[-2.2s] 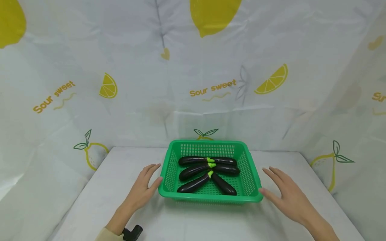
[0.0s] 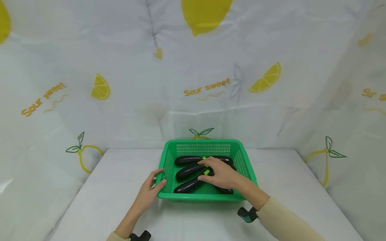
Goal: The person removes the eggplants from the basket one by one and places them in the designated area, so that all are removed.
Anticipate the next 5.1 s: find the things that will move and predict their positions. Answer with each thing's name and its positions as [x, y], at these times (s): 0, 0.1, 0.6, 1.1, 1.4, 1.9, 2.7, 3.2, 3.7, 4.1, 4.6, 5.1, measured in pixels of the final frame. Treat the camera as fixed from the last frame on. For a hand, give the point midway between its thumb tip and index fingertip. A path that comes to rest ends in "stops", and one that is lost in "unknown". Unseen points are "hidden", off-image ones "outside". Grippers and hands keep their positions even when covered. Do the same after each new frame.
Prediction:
dark purple eggplant: [190, 185] [190, 185] [190, 185] [188, 184] [188, 185] [189, 181] [200, 173] [216, 171] [232, 165] [246, 162] [258, 159] [266, 157]
right hand: [203, 172] [201, 173] [196, 180] [194, 185] [194, 186] [195, 182] [208, 173] [224, 171] [241, 166] [255, 164] [267, 160] [275, 158]

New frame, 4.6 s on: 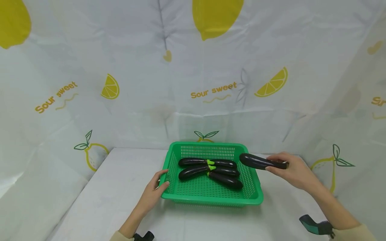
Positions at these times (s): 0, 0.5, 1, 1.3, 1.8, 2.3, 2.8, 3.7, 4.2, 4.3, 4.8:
dark purple eggplant: [263, 163] [271, 161] [275, 165] [274, 171] [270, 175] [269, 176] [267, 175] [266, 167] [264, 160] [264, 160] [269, 165]
right hand: [272, 165] [280, 163] [286, 168] [284, 173] [281, 177] [280, 178] [278, 177] [272, 168] [265, 162] [264, 161] [250, 152]

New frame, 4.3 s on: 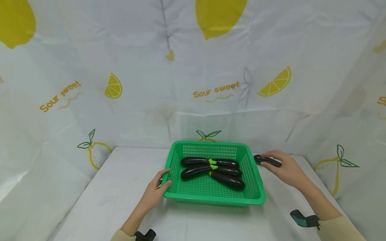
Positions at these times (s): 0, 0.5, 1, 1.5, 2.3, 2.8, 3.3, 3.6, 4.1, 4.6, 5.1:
dark purple eggplant: [267, 160] [273, 165] stops
dark purple eggplant: [197, 171] [197, 171] [197, 171] [197, 171] [197, 171] [197, 171] [196, 171] [195, 171] [197, 166] [202, 159] [218, 158]
right hand: [267, 161] [252, 152] [233, 147] [220, 147] [205, 152] [201, 161] [200, 168] [200, 171] [202, 166] [209, 158] [226, 156]

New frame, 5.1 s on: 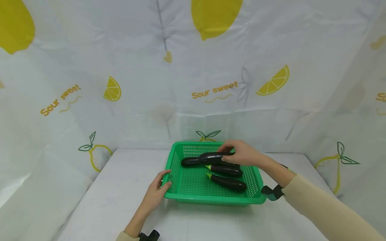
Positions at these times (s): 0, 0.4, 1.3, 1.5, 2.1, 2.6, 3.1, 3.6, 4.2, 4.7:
dark purple eggplant: [217, 158] [232, 156] [259, 156] [266, 157] [274, 162] [274, 171] [273, 174] [275, 184] stops
right hand: [225, 156] [242, 155] [270, 156] [276, 157] [285, 165] [283, 173] [283, 175] [281, 169] [264, 153] [239, 148]

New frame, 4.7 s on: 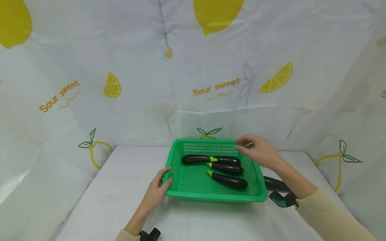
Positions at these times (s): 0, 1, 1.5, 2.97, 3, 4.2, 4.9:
dark purple eggplant: [197, 159] [197, 159] [195, 159] [199, 146] [200, 146] [234, 139] [260, 144]
right hand: [241, 146] [202, 145] [200, 154] [206, 146] [206, 145] [244, 140] [270, 145]

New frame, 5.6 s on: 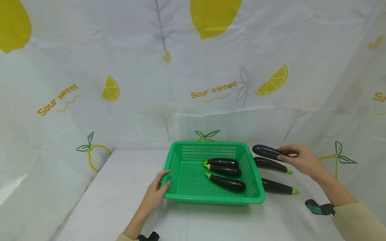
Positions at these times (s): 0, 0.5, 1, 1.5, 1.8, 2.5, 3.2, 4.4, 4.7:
dark purple eggplant: [273, 153] [273, 163] [273, 171] [273, 174] [272, 176] [277, 177] stops
left hand: [174, 176] [174, 176] [174, 177] [174, 176] [174, 176] [174, 177] [174, 176] [189, 166] [202, 166]
right hand: [283, 155] [283, 166] [282, 173] [282, 175] [281, 175] [277, 171] [264, 177] [261, 180] [261, 180]

